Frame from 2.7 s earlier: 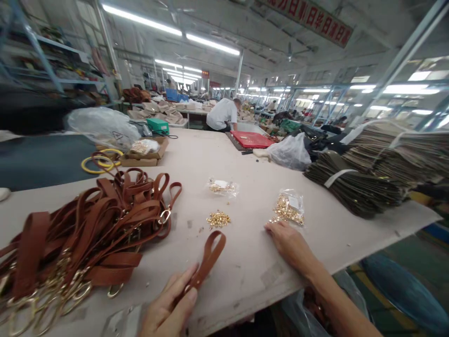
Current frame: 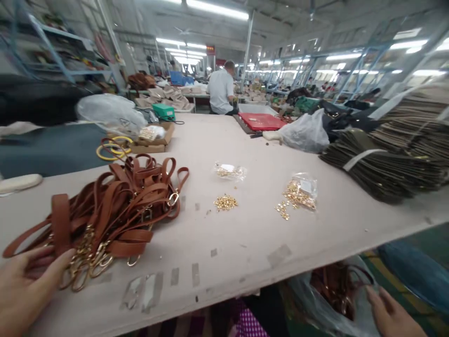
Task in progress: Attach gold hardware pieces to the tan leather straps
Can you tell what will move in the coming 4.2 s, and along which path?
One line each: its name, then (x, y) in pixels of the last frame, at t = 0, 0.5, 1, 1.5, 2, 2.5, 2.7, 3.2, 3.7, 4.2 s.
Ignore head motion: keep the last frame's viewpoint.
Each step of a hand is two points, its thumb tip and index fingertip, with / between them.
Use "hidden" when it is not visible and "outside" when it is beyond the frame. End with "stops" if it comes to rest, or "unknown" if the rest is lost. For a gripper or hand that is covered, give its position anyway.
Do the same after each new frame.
tan leather strap with gold clasp: (61, 229) (27, 241) (59, 260) (210, 237) (229, 238) (236, 241) (234, 237) (227, 230) (229, 240) (233, 238)
gold rivet post: hidden hidden hidden hidden (217, 275) (218, 276) (218, 262) (213, 252) hidden hidden
gold rivet cap: hidden hidden hidden hidden hidden hidden hidden hidden (259, 242) (219, 261)

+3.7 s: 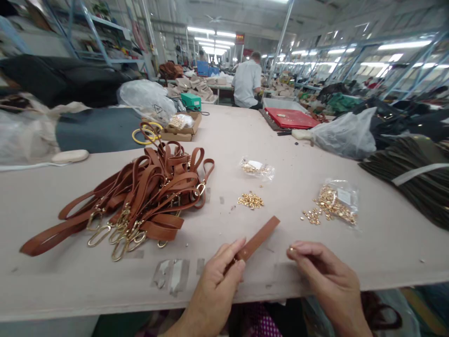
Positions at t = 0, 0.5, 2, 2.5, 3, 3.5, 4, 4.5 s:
tan leather strap with gold clasp: (255, 241) (260, 239) (374, 322) hidden hidden hidden hidden hidden
tan leather strap with gold clasp: hidden hidden hidden hidden (118, 214) (164, 261) (234, 255) (243, 258)
gold rivet cap: (290, 250) (249, 261) hidden hidden hidden hidden hidden hidden
left hand: (244, 259)/(249, 240) (245, 266)/(251, 263) unknown
right hand: (296, 253)/(297, 253) (256, 266)/(253, 264) unknown

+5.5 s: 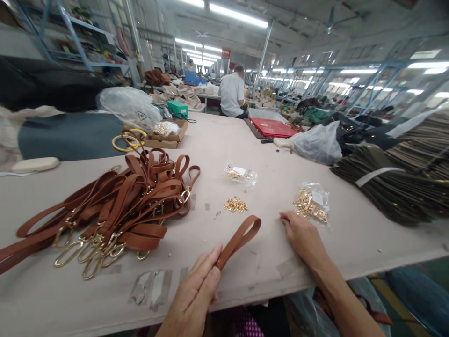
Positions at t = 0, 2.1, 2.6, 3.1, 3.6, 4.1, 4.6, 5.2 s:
tan leather strap with gold clasp: (236, 243) (367, 311) hidden hidden hidden hidden hidden hidden
tan leather strap with gold clasp: hidden hidden (119, 209) (100, 221) (224, 245) (246, 272) (256, 274) (243, 247)
gold rivet post: hidden hidden hidden hidden hidden (236, 300) (237, 299) (229, 274)
right hand: (284, 220)/(279, 218) (376, 306)/(379, 318) (256, 237)/(249, 227) unknown

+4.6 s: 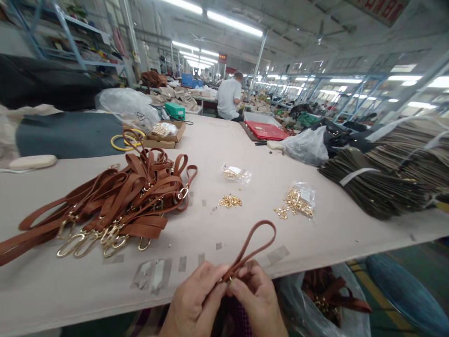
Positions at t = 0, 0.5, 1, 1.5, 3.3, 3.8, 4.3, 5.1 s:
tan leather strap with gold clasp: (247, 253) (236, 233) (238, 227) (234, 235) hidden (356, 298) hidden hidden
tan leather strap with gold clasp: hidden hidden hidden hidden hidden hidden (48, 190) (228, 234)
gold rivet post: (231, 279) (224, 259) (219, 259) (215, 259) hidden hidden hidden hidden
left hand: (222, 286)/(237, 271) (225, 259)/(229, 253) (223, 251)/(226, 240) (229, 261)/(227, 256) unknown
right hand: (231, 281)/(237, 281) (275, 228)/(275, 226) (288, 217)/(284, 215) (252, 251)/(253, 250) unknown

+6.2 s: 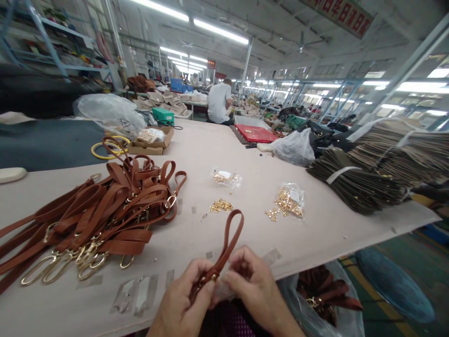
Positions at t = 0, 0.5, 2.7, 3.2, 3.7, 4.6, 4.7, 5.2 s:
tan leather strap with gold clasp: (226, 249) (213, 231) (326, 273) hidden hidden hidden hidden hidden
tan leather strap with gold clasp: hidden hidden hidden hidden (50, 222) (208, 243) (211, 243) (217, 248)
left hand: (216, 278)/(221, 276) (200, 256)/(202, 245) unknown
right hand: (229, 266)/(233, 264) (269, 211)/(263, 208) (311, 288)/(303, 286) (334, 281)/(334, 281) (224, 229)/(223, 217) (208, 283)/(206, 286) (209, 285)/(207, 287) (208, 289)/(209, 290)

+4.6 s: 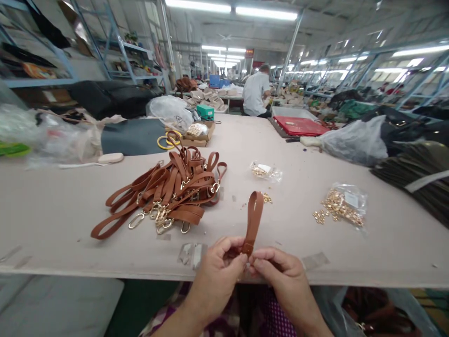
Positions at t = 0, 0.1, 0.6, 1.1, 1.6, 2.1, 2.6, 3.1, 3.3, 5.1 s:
tan leather strap with gold clasp: (253, 227) (255, 227) (260, 233) (265, 235) (265, 231) (275, 238) (275, 230) (282, 248) (274, 255) (320, 273)
gold rivet post: (251, 261) (253, 261) (249, 265) (256, 261) (256, 251) hidden hidden hidden hidden hidden
gold rivet cap: hidden hidden hidden hidden hidden hidden (303, 262) (270, 266) (273, 273) (299, 294)
left hand: (248, 253)/(252, 244) (249, 256)/(255, 250) (247, 265)/(255, 258) (263, 259)/(260, 263) (260, 249)/(261, 245) (263, 248)/(265, 251) (263, 249)/(267, 250) (260, 261)/(269, 252) (266, 278)/(269, 256) (279, 295)/(287, 286)
right hand: (254, 260)/(251, 262) (254, 262)/(251, 263) (252, 265)/(252, 267) (287, 248)/(289, 242) (323, 222)/(319, 219) (326, 224)/(323, 221) (305, 263)/(307, 260) (275, 273)/(273, 272) (278, 282)/(276, 282) (307, 289)/(293, 288)

